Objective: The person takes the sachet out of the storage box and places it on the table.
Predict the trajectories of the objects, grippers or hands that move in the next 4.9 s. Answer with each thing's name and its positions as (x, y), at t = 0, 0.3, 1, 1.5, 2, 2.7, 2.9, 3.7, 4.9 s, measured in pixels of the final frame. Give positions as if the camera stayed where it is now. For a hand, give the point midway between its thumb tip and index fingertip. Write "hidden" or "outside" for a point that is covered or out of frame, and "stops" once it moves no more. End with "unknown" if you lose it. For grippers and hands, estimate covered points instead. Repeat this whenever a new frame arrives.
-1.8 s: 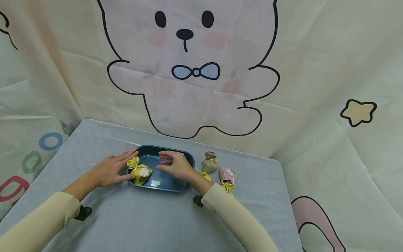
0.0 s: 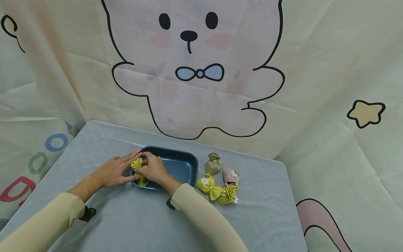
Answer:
yellow drawstring sachet: (141, 174) (141, 174) (140, 174) (142, 173) (147, 170) (170, 159) (178, 159) (207, 163) (221, 175)
right hand: (138, 162) (140, 159) (140, 159) (141, 161) (149, 156) (174, 147) (181, 146) (214, 152) (229, 167)

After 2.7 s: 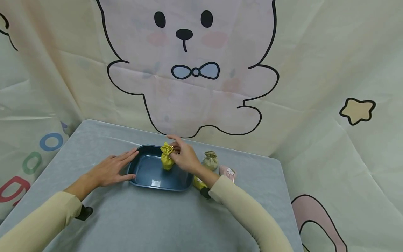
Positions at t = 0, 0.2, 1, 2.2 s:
yellow drawstring sachet: (167, 157) (174, 157) (203, 161) (218, 173)
right hand: (170, 145) (178, 144) (210, 150) (226, 164)

